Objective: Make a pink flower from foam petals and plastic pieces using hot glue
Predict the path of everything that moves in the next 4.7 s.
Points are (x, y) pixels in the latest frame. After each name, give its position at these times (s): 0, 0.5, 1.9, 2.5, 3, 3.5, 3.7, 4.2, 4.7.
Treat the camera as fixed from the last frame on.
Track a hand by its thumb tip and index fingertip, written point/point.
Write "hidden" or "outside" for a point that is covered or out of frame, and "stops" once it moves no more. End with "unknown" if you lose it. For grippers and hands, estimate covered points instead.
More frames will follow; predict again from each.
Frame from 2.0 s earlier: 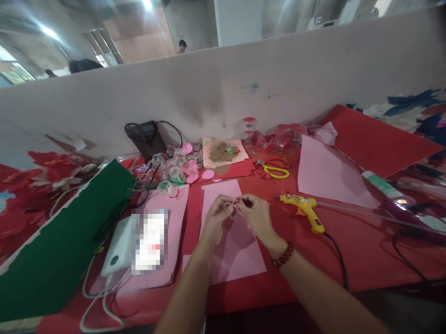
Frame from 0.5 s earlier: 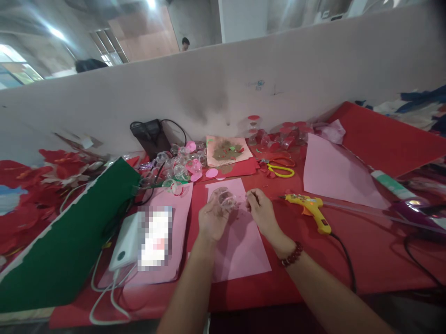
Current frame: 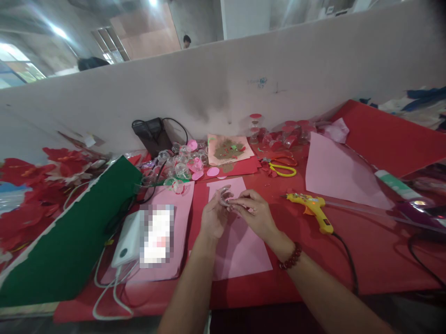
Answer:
clear plastic cup-shaped piece: (227, 199) (227, 202) (237, 207) (238, 202) (237, 203) (237, 202) (238, 203) (234, 200) (224, 196)
left hand: (218, 190)/(228, 187) (224, 191)/(231, 195) (235, 200)/(237, 198) (234, 202)/(235, 196) (235, 202)/(234, 196) (240, 206)/(237, 194) (240, 210)/(236, 194) (232, 201)/(229, 188) (232, 199)/(227, 187)
right hand: (236, 205)/(229, 203) (233, 211)/(227, 211) (242, 198)/(241, 201) (245, 198)/(242, 195) (245, 196)/(244, 201) (243, 196)/(241, 197) (244, 200)/(241, 199) (242, 197)/(237, 194) (248, 193)/(247, 192)

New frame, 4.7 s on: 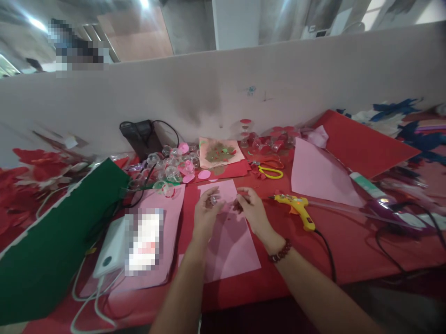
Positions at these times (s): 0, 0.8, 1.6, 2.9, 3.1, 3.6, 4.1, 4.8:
clear plastic cup-shaped piece: (214, 199) (205, 197) (200, 196) (210, 203) (212, 202) stops
yellow hot glue gun: (295, 203) (295, 202) (290, 197) (242, 195) (241, 197) stops
left hand: (222, 201)/(217, 189) (199, 192)/(203, 188) (200, 195)/(201, 192) (201, 193)/(210, 193) (202, 192)/(213, 195) stops
right hand: (237, 195)/(237, 194) (298, 211)/(302, 210) (282, 202)/(287, 208) (240, 203)/(237, 211) (239, 205)/(238, 214) (237, 208)/(243, 221) stops

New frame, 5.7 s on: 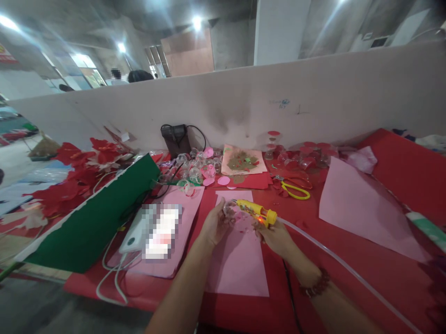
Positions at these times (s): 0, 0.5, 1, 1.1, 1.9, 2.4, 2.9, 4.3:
left hand: (224, 198)/(232, 204) (224, 198)/(232, 204) (225, 199)/(231, 203) (225, 199)/(232, 203) (227, 202)/(231, 200) (228, 202)/(231, 199) (229, 203)/(231, 199) (229, 206)/(230, 199)

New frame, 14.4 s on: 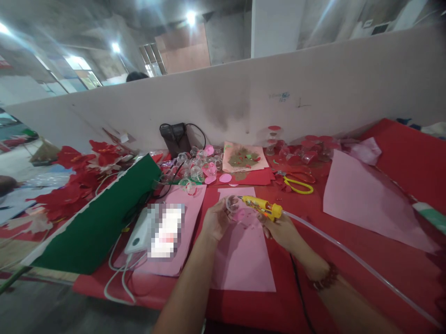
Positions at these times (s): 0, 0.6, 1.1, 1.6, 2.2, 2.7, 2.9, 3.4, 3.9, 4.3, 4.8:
clear plastic cup-shaped piece: (233, 204) (228, 205) (227, 203) (225, 202) (225, 202) (224, 201) (223, 201) (224, 202) (226, 202) stops
yellow hot glue gun: (263, 206) (263, 208) (262, 208) (260, 209) (261, 211) (259, 212) stops
left hand: (227, 200)/(231, 197) (220, 193)/(231, 197) (218, 193)/(229, 197) (218, 193)/(227, 196) (216, 193)/(227, 195) (215, 192)/(225, 194) (216, 192)/(225, 194) (216, 193)/(225, 193) (220, 194)/(226, 194) (223, 196)/(225, 191) (221, 197)/(223, 190)
right hand: (257, 215)/(268, 233) (257, 215)/(268, 232) (257, 216)/(266, 231) (256, 217)/(266, 233) (255, 220)/(264, 233) (253, 221)/(259, 232) (254, 220)/(256, 228) (252, 223)/(259, 234) (251, 225)/(258, 235) (250, 226)/(259, 236) (251, 225)/(255, 232)

